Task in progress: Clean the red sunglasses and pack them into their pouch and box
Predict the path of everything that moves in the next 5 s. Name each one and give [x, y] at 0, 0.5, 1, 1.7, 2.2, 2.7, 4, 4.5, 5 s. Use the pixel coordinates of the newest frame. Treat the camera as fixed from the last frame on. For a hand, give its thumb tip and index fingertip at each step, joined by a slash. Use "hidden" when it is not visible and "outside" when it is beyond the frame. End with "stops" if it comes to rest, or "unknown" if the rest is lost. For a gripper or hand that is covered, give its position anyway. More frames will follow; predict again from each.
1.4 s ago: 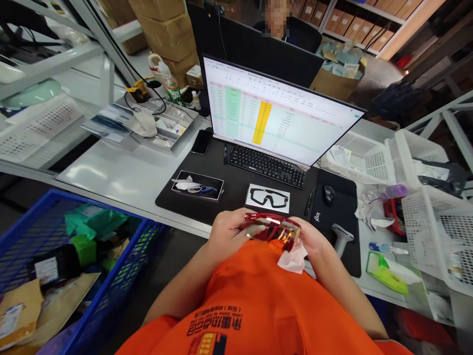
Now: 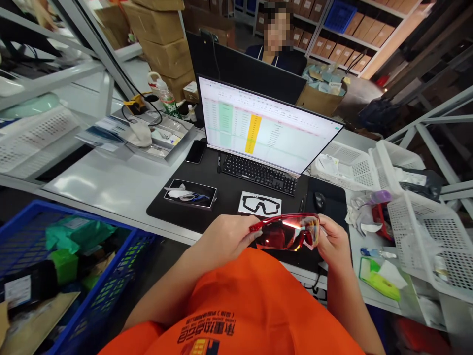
red sunglasses: [288, 232] [287, 238] [276, 225] [278, 226] [274, 223] [278, 229] [271, 221] [265, 221] [263, 223]
white cleaning wipe: [313, 235] [314, 234] [301, 235] [301, 238] [301, 238] [304, 244] [297, 246] stops
left hand: [257, 230]/[256, 234] [250, 235]/[250, 241] [237, 213]/[239, 216] [239, 215]/[245, 213] [238, 211]/[243, 210] [241, 216]/[249, 211] [237, 209]/[244, 205] [237, 204]/[238, 204] [233, 205]/[237, 203]
right hand: [312, 225]/[304, 226] [307, 224]/[300, 223] [306, 227]/[299, 226] [306, 227]/[298, 225] [304, 226]/[296, 227] [300, 229]/[291, 226] [297, 233]/[289, 235] [295, 239]/[287, 233] [296, 238]/[287, 233]

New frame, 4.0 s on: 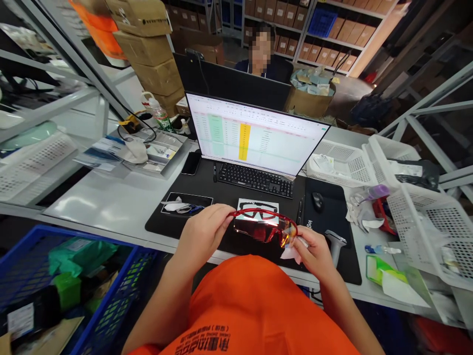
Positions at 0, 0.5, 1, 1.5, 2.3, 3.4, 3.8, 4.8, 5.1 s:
red sunglasses: [265, 227] [258, 227] [256, 229] [256, 229] [274, 205] [267, 216] [266, 219] [279, 208] [280, 216]
white cleaning wipe: [293, 249] [294, 251] [294, 250] [294, 249] [272, 242] [300, 220] [291, 220] [276, 230] [283, 218]
left hand: [228, 217]/[236, 213] [230, 212]/[231, 212] [225, 214]/[230, 212] [222, 217]/[229, 214] [277, 242]/[264, 217] [264, 240]/[262, 229] [265, 236]/[262, 224] [270, 230]/[270, 225] [271, 237]/[276, 230]
right hand: [292, 237]/[285, 240] [289, 243]/[281, 238] [289, 242]/[281, 237] [290, 240]/[284, 240] [275, 235]/[269, 235] [296, 225]/[308, 213] [297, 223]/[307, 223] [267, 231]/[290, 244] [281, 217]/[303, 227]

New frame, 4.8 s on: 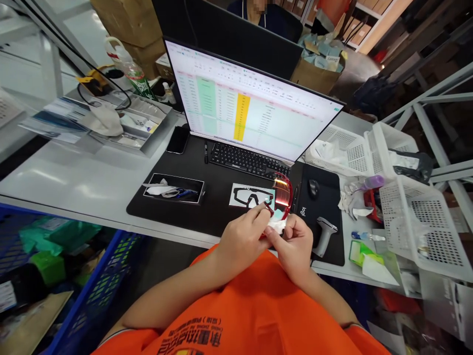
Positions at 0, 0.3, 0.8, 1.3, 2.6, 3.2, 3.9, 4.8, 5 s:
red sunglasses: [281, 201] [282, 210] [279, 208] [281, 201] [271, 230] [262, 227] [252, 222] [244, 231] [245, 233]
white cleaning wipe: [276, 226] [286, 213] [281, 218] [277, 225] [279, 226] [266, 212] [254, 205] [266, 228] [266, 229]
left hand: [270, 225]/[270, 219] [270, 232]/[276, 225] [268, 229]/[271, 225] [270, 227]/[271, 223] [253, 240]/[259, 237] [247, 237]/[251, 232] [240, 234]/[243, 227] [252, 236]/[244, 232] [251, 239]/[243, 236]
right hand: [267, 227]/[291, 241] [285, 214]/[306, 223] [274, 221]/[294, 232] [275, 226]/[295, 239] [277, 224]/[301, 232] [275, 211]/[296, 220] [268, 194]/[284, 208] [271, 223]/[277, 232] [271, 225]/[277, 233]

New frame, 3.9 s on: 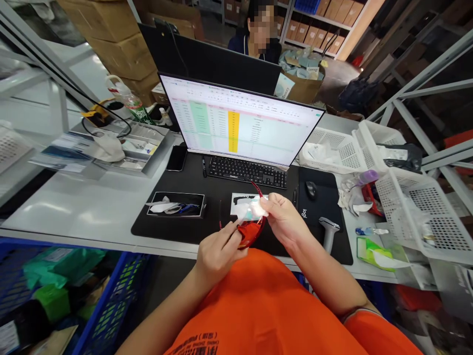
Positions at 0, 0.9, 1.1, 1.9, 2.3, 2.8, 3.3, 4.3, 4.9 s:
red sunglasses: [251, 226] [242, 233] [243, 235] [243, 240] [245, 238] [256, 225] [258, 224] [252, 229] [267, 227]
white cleaning wipe: [251, 210] [265, 231] [265, 232] [265, 234] [272, 229] [257, 240] [262, 236] [264, 245] [269, 244]
left hand: [242, 240]/[243, 232] [250, 238]/[240, 232] [250, 241]/[240, 237] [246, 245]/[242, 252] [249, 243]/[243, 246] [258, 247]/[248, 243] [262, 248]/[251, 245] [267, 253]/[254, 247] [261, 248]/[255, 246]
right hand: [261, 197]/[280, 209] [269, 225]/[276, 234] [269, 227]/[276, 235] [270, 230]/[276, 238] [282, 225]/[286, 233] [259, 252]/[281, 245] [256, 252]/[284, 241] [260, 263]/[279, 249] [267, 256]/[293, 252]

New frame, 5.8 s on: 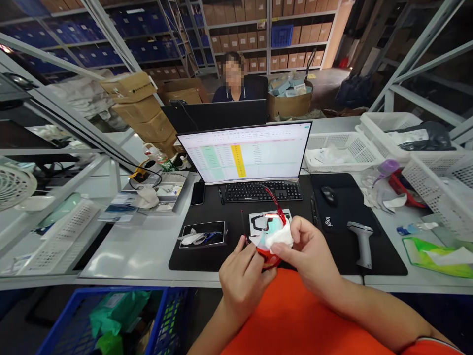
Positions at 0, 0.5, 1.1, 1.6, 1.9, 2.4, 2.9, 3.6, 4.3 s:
red sunglasses: [271, 240] [277, 243] [277, 248] [281, 253] [280, 260] [291, 277] [293, 293] [287, 288] [295, 319]
white cleaning wipe: [279, 237] [277, 221] [276, 229] [292, 216] [326, 219] [340, 217] [302, 277] [289, 278] [296, 306]
left hand: [268, 255]/[268, 256] [270, 259]/[269, 253] [269, 261]/[271, 257] [267, 272]/[270, 276] [268, 278]/[267, 279] [260, 280]/[269, 286] [287, 296]/[279, 286] [287, 289]/[277, 286] [286, 312]/[271, 309]
right hand: [273, 244]/[299, 241] [279, 218]/[300, 224] [279, 232]/[302, 236] [298, 205]/[297, 210] [336, 215]/[346, 227] [347, 227]/[370, 235] [310, 290]/[322, 266] [280, 298]/[301, 265] [290, 329]/[310, 277]

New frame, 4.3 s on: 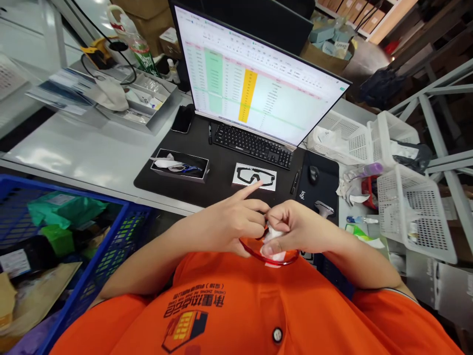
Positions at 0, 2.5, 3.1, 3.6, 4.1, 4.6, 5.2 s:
red sunglasses: [269, 251] [277, 193] [270, 195] [271, 194] [284, 194] [291, 201] [285, 200]
white cleaning wipe: [275, 243] [317, 193] hidden hidden hidden hidden hidden
left hand: [259, 246]/[246, 240] [235, 186]/[241, 190] [232, 177]/[236, 180] [230, 183]/[238, 183] [246, 195]/[256, 190] [258, 206]/[269, 197] [255, 203]/[265, 195]
right hand: [267, 257]/[293, 225] [307, 185]/[299, 191] [316, 195]/[301, 197] [312, 193]/[301, 196] [300, 188]/[292, 189] [296, 188]/[291, 193] [295, 190]/[288, 194]

